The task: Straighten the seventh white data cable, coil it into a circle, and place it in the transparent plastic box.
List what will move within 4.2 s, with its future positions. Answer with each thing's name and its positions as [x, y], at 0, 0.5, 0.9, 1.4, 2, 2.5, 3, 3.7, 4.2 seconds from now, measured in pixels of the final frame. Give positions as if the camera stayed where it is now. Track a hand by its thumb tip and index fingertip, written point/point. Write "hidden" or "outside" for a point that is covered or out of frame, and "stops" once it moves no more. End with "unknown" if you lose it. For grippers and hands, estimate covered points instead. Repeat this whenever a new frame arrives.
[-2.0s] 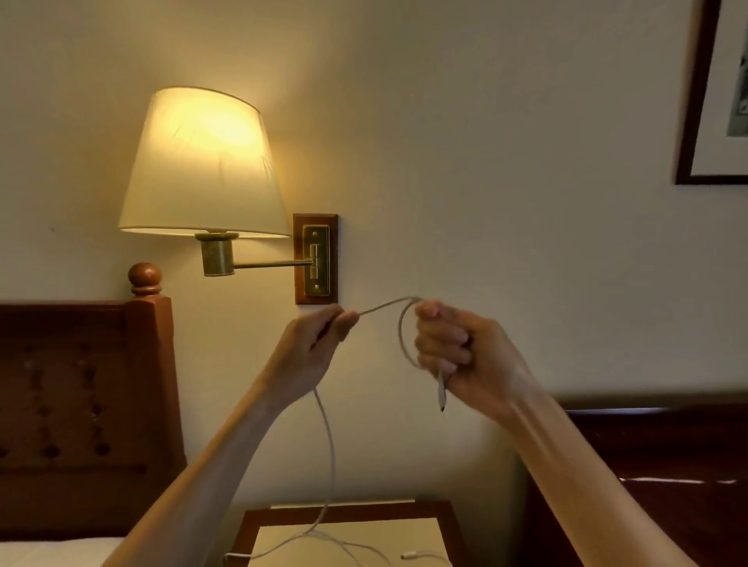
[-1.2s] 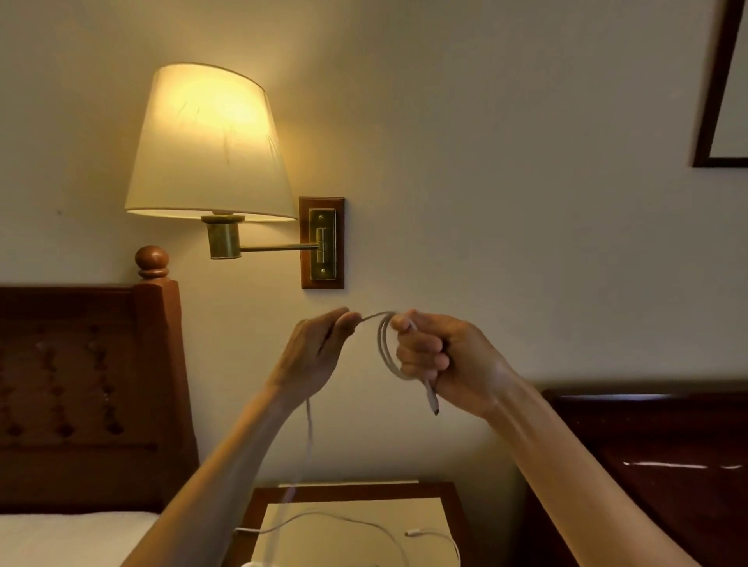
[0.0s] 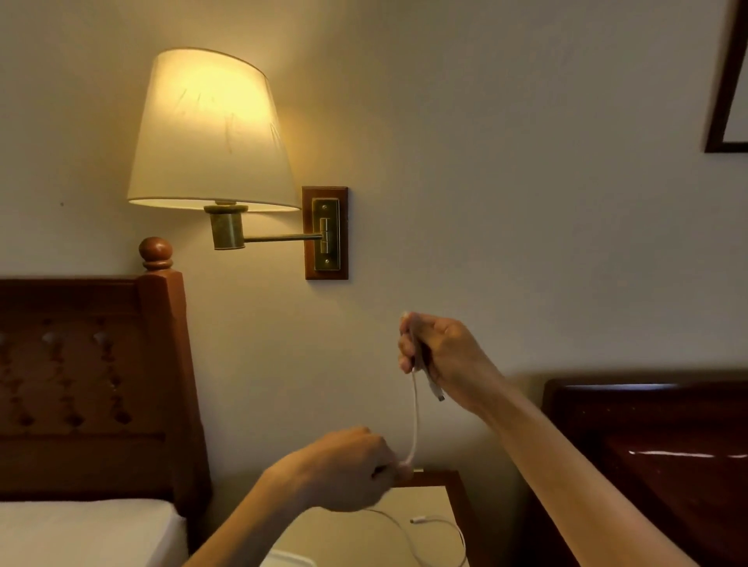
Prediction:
white data cable: [417, 365] [392, 375] [382, 375] [377, 377] [345, 413] outside outside outside outside
left hand: [408, 459]/[379, 482] [352, 368]/[360, 373] [343, 356]/[349, 347] [367, 360]/[377, 380] [341, 427]/[344, 427] outside outside outside outside
right hand: [411, 312]/[399, 335] [396, 348]/[401, 379] [385, 345]/[378, 367] [381, 339]/[363, 361] [347, 372]/[338, 392] outside outside outside outside

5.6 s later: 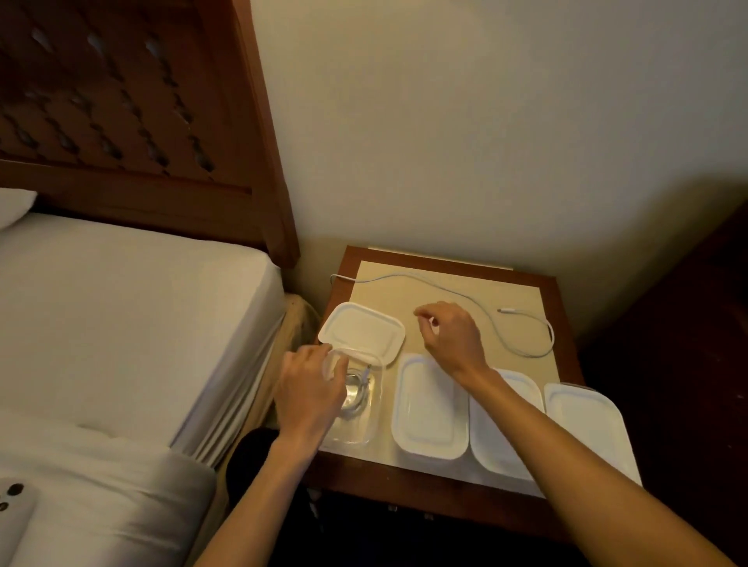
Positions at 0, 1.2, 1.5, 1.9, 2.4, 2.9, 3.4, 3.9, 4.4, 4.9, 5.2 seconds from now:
white data cable: [473, 302] [536, 127] [518, 78] [525, 126] outside [595, 13] outside outside outside outside outside
left hand: [345, 355]/[337, 352] [499, 77]/[502, 86] [496, 96]/[475, 140] [577, 87]/[505, 134] outside outside/[623, 22] outside outside outside outside outside
right hand: [419, 318]/[415, 311] [641, 135]/[640, 170] outside outside/[533, 30] outside outside unknown

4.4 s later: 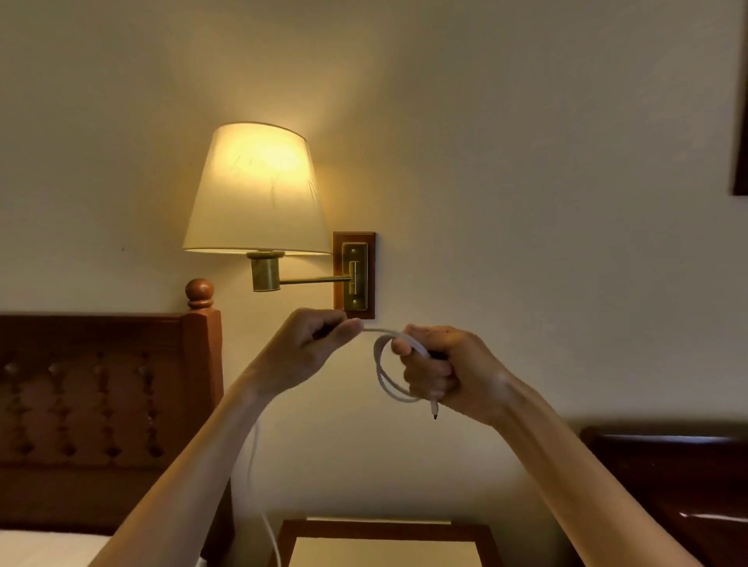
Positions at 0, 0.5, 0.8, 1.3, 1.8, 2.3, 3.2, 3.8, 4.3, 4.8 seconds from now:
white data cable: [395, 365] [433, 344] [404, 374] [440, 340] [406, 389] [430, 379] [399, 390] [398, 397] [405, 401] [394, 401]
left hand: [363, 322]/[350, 348] [444, 392]/[422, 413] [405, 328]/[393, 348] [413, 429]/[383, 451] [387, 347]/[374, 362] [417, 488]/[402, 520] [374, 376]/[388, 361] [395, 392]/[406, 384] [383, 410]/[406, 391] [379, 372]/[387, 403]
right hand: [408, 325]/[403, 350] [428, 305]/[413, 329] [410, 341]/[400, 375] [450, 302]/[436, 321] [419, 350]/[418, 380] [422, 341]/[412, 371] [418, 366]/[419, 377] [417, 357]/[407, 388] [423, 362]/[419, 389] [412, 360]/[400, 383]

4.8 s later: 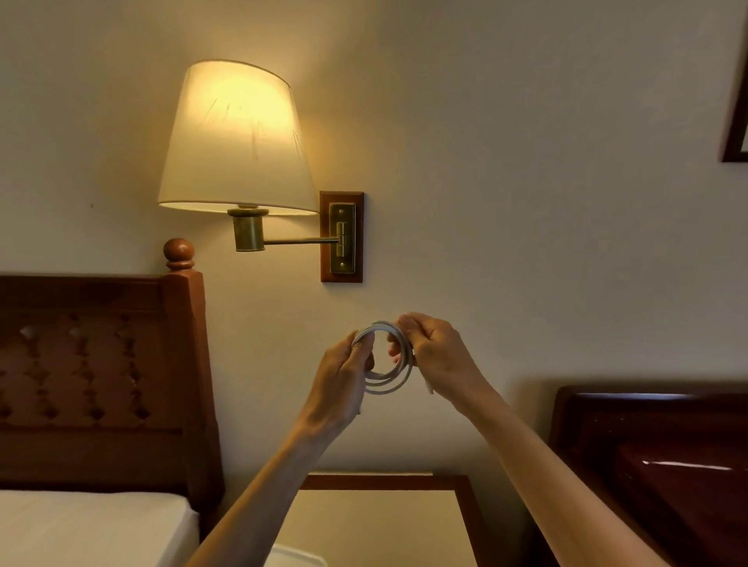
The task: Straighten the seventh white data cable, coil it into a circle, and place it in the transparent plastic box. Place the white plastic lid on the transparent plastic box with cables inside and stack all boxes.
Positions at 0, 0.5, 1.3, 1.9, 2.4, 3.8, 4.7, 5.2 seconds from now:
white data cable: [383, 357] [379, 358] [368, 368] [331, 484] outside outside hidden hidden
white plastic lid: [294, 558] [294, 558] [294, 558] [294, 558] [294, 558] [271, 542] outside outside
left hand: [368, 329]/[376, 360] [360, 338]/[372, 365] [349, 348]/[348, 369] [324, 480]/[335, 500] outside [246, 531]/[244, 512] outside outside
right hand: [402, 318]/[389, 341] [405, 338]/[400, 344] [401, 382]/[401, 365] [357, 478]/[344, 472] outside outside/[309, 553] outside outside

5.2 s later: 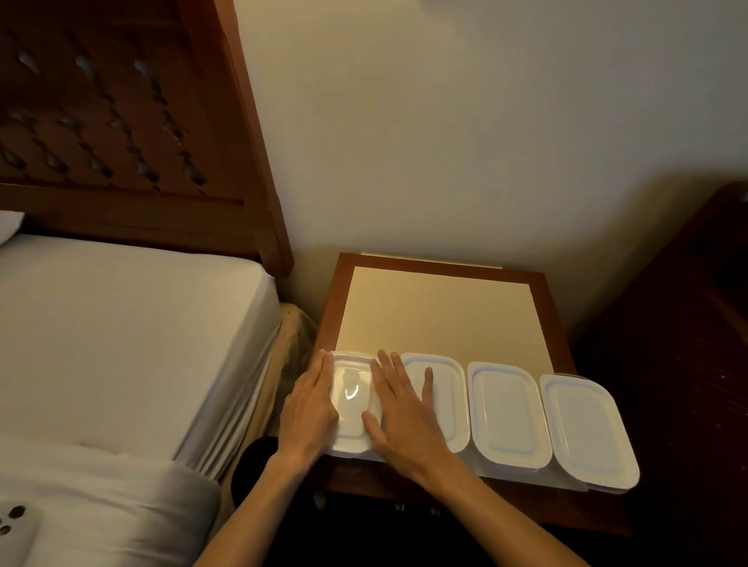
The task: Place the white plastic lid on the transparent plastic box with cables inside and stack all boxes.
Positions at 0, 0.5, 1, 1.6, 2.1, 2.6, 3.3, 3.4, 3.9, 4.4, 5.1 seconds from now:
white plastic lid: [353, 401] [351, 402] [382, 379] hidden hidden hidden hidden hidden hidden hidden hidden
transparent plastic box: [352, 421] [353, 422] [401, 415] [415, 443] [415, 443] [415, 443] [415, 443] [415, 443] [415, 443] [415, 443] [416, 425]
plastic box with white lid: [437, 401] [433, 388] [435, 365] [429, 443] [429, 443] [429, 443] [429, 443] [429, 443] [429, 443] [429, 443] [427, 416]
plastic box with white lid: [508, 415] [508, 415] [508, 415] [508, 415] [509, 403] [424, 351] [443, 404] [443, 404] [443, 404] [443, 404] [433, 402]
plastic box with white lid: [588, 431] [588, 431] [588, 431] [588, 431] [588, 431] [588, 431] [588, 431] [592, 434] [492, 339] [414, 339] [414, 336]
left hand: [330, 388]/[324, 347] [319, 384]/[327, 370] [375, 364]/[386, 357] [354, 392]/[356, 368] [359, 401]/[357, 362] [366, 398]/[360, 361] [360, 400]/[358, 366] [358, 402]/[358, 367] [365, 402]/[362, 365] [368, 404]/[362, 364] [383, 344]/[389, 344]
right hand: [361, 405]/[374, 353] [411, 436]/[404, 395] [409, 416]/[397, 377] [406, 417]/[410, 372] [472, 442]/[474, 434] [378, 391]/[379, 368] [509, 389]/[564, 361] [515, 406]/[573, 377] [436, 309]/[490, 277] [367, 310]/[423, 278] [412, 425]/[408, 440]

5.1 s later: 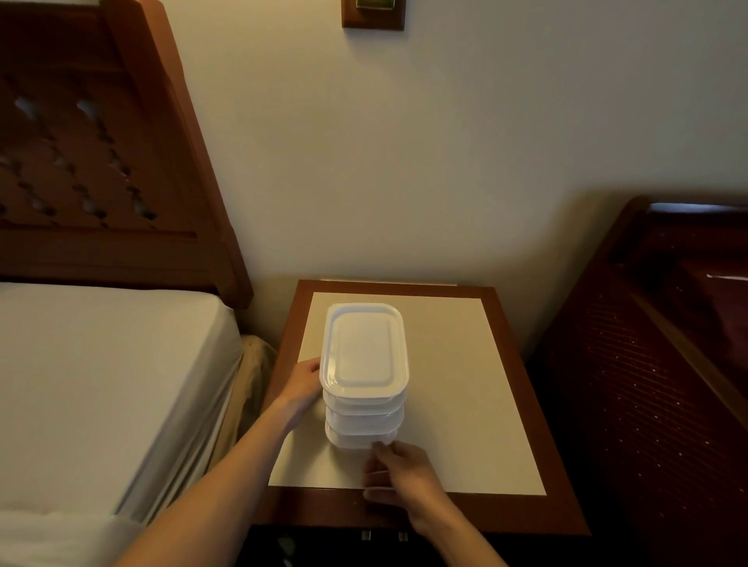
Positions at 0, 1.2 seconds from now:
transparent plastic box: [362, 440] [347, 287]
plastic box with white lid: [363, 424] [346, 264]
plastic box with white lid: [363, 408] [343, 248]
plastic box with white lid: [365, 353] [344, 237]
left hand: [339, 366]/[345, 365] [320, 301]/[313, 302]
right hand: [371, 445]/[367, 461] [390, 287]/[383, 295]

